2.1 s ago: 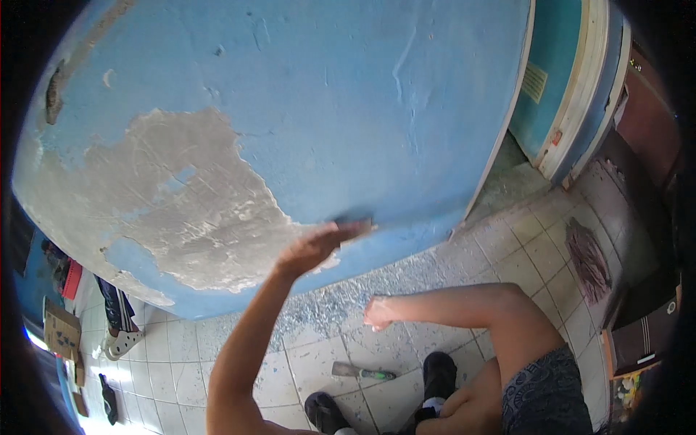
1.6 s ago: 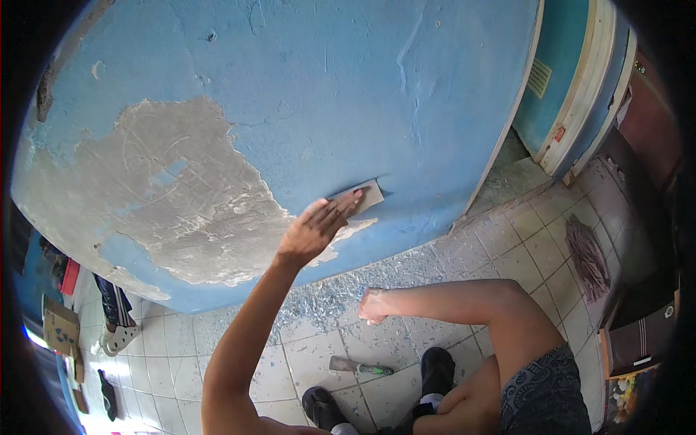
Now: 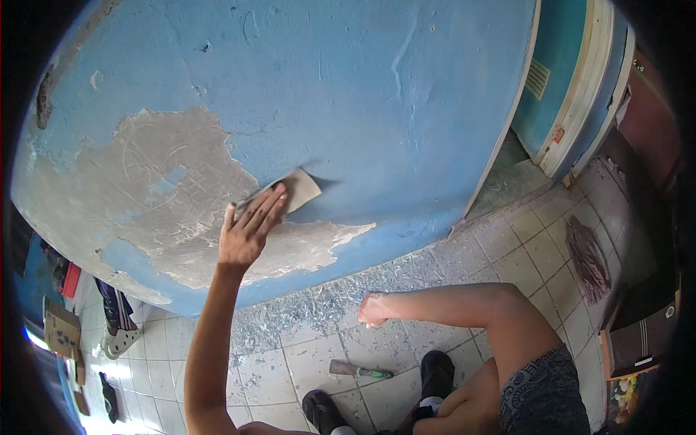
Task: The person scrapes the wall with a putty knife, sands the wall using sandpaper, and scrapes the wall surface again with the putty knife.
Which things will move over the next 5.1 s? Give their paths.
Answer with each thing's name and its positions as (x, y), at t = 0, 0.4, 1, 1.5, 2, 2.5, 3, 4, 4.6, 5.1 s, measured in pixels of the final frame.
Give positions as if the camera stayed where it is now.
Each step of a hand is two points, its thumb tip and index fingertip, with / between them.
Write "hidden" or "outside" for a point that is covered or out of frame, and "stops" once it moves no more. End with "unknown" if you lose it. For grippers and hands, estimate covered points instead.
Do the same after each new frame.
sheet of sandpaper: (287, 192) (262, 179) (315, 220) (316, 236) (320, 237) (317, 225) (317, 223) (261, 4) (278, 108) (309, 165)
green-handled putty knife: (360, 371) (360, 371) (360, 371) (360, 371) (360, 371) (360, 371) (360, 371) (360, 371) (370, 275) (388, 240)
left hand: (270, 223)/(291, 204) (230, 208)/(248, 182) (286, 233)/(303, 217) (313, 248)/(330, 230) (315, 249)/(326, 225) (306, 240)/(318, 218) (304, 229)/(319, 213) (262, 56)/(266, 3) (273, 166)/(281, 124) (291, 198)/(306, 170)
right hand: (371, 328)/(371, 318) (368, 330)/(369, 319) (374, 330)/(374, 320) (375, 331)/(375, 320) (377, 330)/(379, 319) (372, 331)/(373, 320) (375, 333)/(376, 321) (377, 381)/(369, 369) (381, 277)/(379, 255) (394, 249)/(401, 233)

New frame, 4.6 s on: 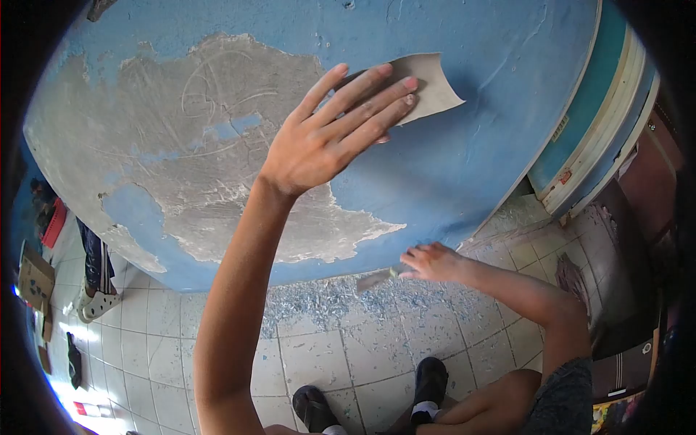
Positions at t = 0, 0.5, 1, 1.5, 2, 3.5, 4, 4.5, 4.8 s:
sheet of sandpaper: (413, 91) (393, 152) (382, 154) (383, 154) (383, 154) (360, 196) (359, 186) (342, 163) (339, 232)
green-handled putty knife: (391, 274) (414, 242) (413, 243) (413, 246) (414, 248) (420, 318) (413, 324) (411, 327) (411, 329)
left hand: (386, 141)/(414, 106) (362, 180)/(392, 156) (353, 180)/(380, 152) unknown
right hand: (405, 276)/(406, 256) (421, 251)/(429, 237) (422, 255)/(428, 239) (423, 259)/(428, 241) (422, 263)/(428, 243) (413, 329)/(418, 314) stops

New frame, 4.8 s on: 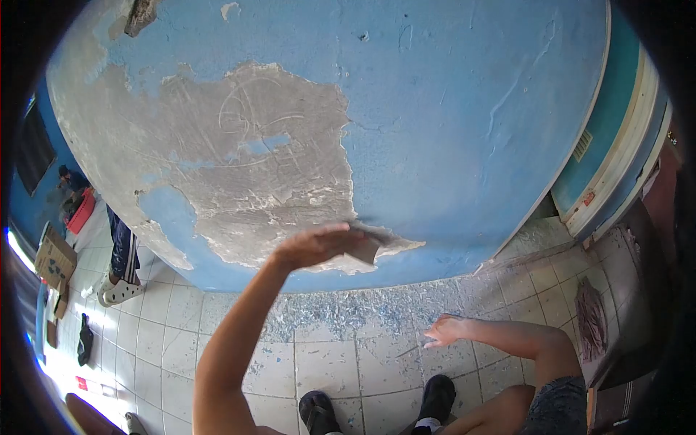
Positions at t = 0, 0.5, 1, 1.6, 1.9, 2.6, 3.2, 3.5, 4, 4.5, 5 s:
sheet of sandpaper: (358, 245) (373, 217) (390, 241) (341, 350) (332, 348) stops
green-handled putty knife: (423, 345) (408, 322) (401, 280) (397, 278) (397, 281) (384, 310) (394, 297) (395, 275) (388, 276) (379, 289) (384, 277)
left hand: (345, 254)/(363, 226) (335, 218)/(365, 210) (358, 256)/(380, 241) (332, 360)/(336, 347) (337, 341)/(330, 329) (338, 344)/(328, 334) (340, 343)/(332, 333) stops
right hand: (427, 348)/(433, 334) (410, 335)/(412, 330) (384, 283)/(389, 297) (380, 283)/(395, 290) (380, 286)/(392, 294) (374, 302)/(379, 313) (383, 292)/(387, 303) (380, 277)/(386, 288) (372, 283)/(381, 293) (367, 288)/(373, 300) (369, 281)/(378, 291)

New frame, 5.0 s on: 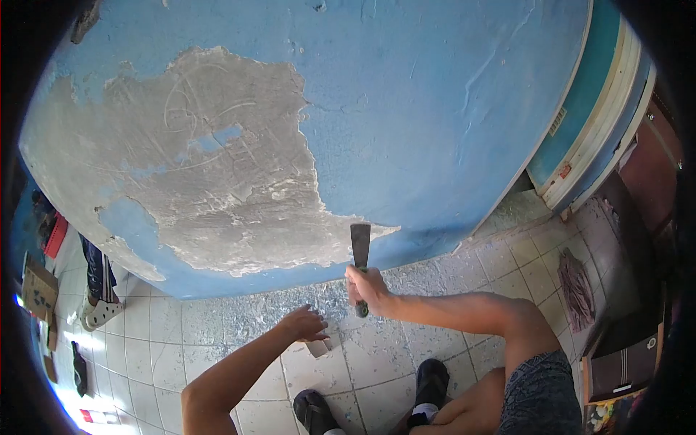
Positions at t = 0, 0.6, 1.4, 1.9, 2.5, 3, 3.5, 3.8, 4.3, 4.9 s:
green-handled putty knife: (361, 269) (364, 267) (360, 289) (366, 268) (367, 269) (364, 281) (361, 295) (361, 294) (361, 277) (360, 289)
right hand: (345, 274)/(356, 283) (350, 272)/(355, 282) (348, 288)/(357, 299) (353, 275)/(364, 288) (353, 274)/(361, 290) (351, 285)/(361, 297) (350, 291)/(360, 303) (347, 292)/(356, 305) (347, 285)/(356, 294) (347, 287)/(355, 301)

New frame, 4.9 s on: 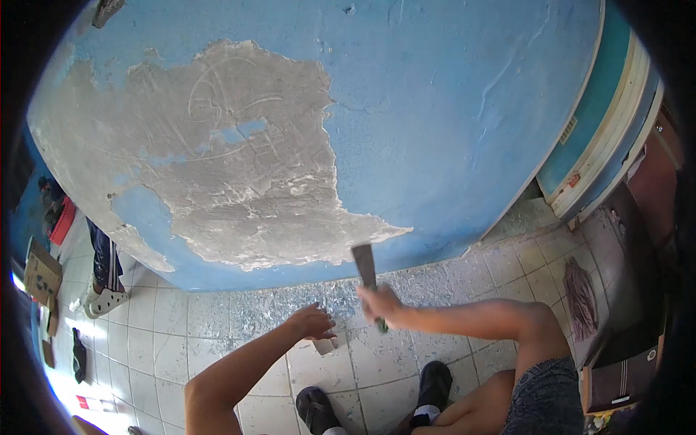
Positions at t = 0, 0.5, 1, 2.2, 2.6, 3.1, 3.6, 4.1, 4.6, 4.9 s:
green-handled putty knife: (371, 287) (371, 263) (358, 294) (353, 264) (340, 285) (331, 262) (317, 288) (324, 304) (371, 288) (333, 342)
left hand: (334, 338)/(327, 327) (333, 338)/(325, 328) (332, 338)/(325, 327) (329, 337)/(321, 327) (328, 338)/(322, 326) (320, 335)/(321, 329) (329, 332)/(323, 326) (315, 335)/(310, 325) (298, 320)/(286, 313) (313, 310)/(300, 302)
right hand: (358, 285)/(365, 299) (355, 282)/(362, 294) (346, 296)/(355, 308) (334, 282)/(338, 294) (323, 287)/(332, 298) (311, 268)/(321, 279) (303, 277)/(319, 289) (323, 315)/(331, 321) (373, 288)/(378, 274) (329, 354)/(329, 346)

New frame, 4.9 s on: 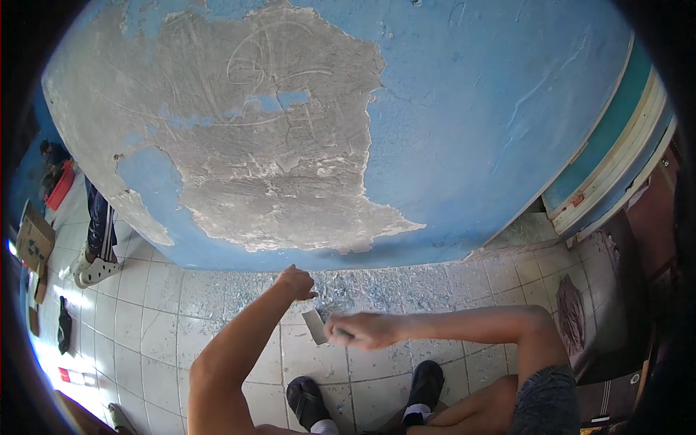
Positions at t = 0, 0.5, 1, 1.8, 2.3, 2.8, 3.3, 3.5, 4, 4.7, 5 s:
green-handled putty knife: (340, 332) (347, 278) (345, 282) (347, 292) (358, 275) (355, 280) (362, 265) (347, 287) (366, 268) (364, 290) (367, 285)
left hand: (315, 298)/(302, 289) (280, 281)/(267, 273) (276, 286)/(262, 280) (285, 287)/(271, 283) (287, 291)/(272, 286) (287, 291)/(273, 286) (293, 292)/(278, 287) (293, 292)/(278, 287) (294, 295)/(280, 289) (303, 302)/(289, 295) (305, 302)/(291, 296)
right hand: (336, 345)/(335, 336) (326, 332)/(330, 325) (328, 331)/(337, 323) (335, 331)/(339, 323) (337, 324)/(342, 315) (332, 328)/(340, 319) (337, 317)/(343, 308) (333, 329)/(338, 318) (345, 322)/(352, 311) (351, 332)/(357, 322) (354, 332)/(360, 322)

